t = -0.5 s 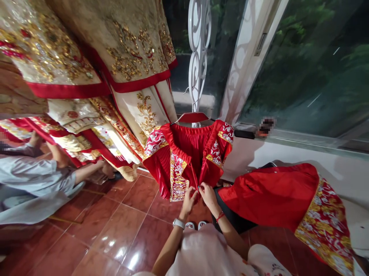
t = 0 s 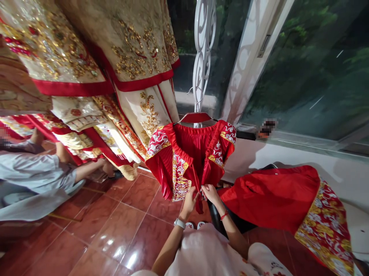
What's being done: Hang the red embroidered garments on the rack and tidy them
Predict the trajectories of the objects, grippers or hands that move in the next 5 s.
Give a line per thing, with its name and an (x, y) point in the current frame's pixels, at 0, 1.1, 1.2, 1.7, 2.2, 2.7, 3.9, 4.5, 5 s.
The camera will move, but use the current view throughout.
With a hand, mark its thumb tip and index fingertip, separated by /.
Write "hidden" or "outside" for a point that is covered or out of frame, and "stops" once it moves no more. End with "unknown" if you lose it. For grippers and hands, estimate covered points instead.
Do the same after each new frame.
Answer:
left hand: (200, 192)/(199, 190) (194, 191)/(195, 186) (194, 191)/(193, 186) (197, 188)/(199, 190) (199, 189)/(201, 191) (202, 189)/(202, 190) (199, 191)/(200, 193) (199, 191)/(201, 194) (202, 181)/(202, 180)
right hand: (201, 186)/(202, 192) (199, 187)/(202, 187) (199, 187)/(202, 189) (202, 188)/(205, 191) (203, 188)/(207, 192) (204, 188)/(209, 192) (199, 189)/(201, 191) (199, 186)/(206, 191) (200, 176)/(203, 182)

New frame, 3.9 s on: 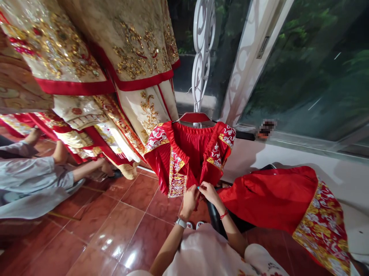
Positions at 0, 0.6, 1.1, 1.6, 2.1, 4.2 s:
left hand: (198, 190)/(198, 193) (198, 190)/(199, 194) (201, 180)/(201, 180) (198, 171)/(196, 170) (193, 159)/(194, 155) (203, 160)/(198, 154)
right hand: (198, 188)/(200, 190) (198, 185)/(204, 190) (199, 175)/(202, 181) (204, 157)/(208, 158) (196, 156)/(197, 150) unknown

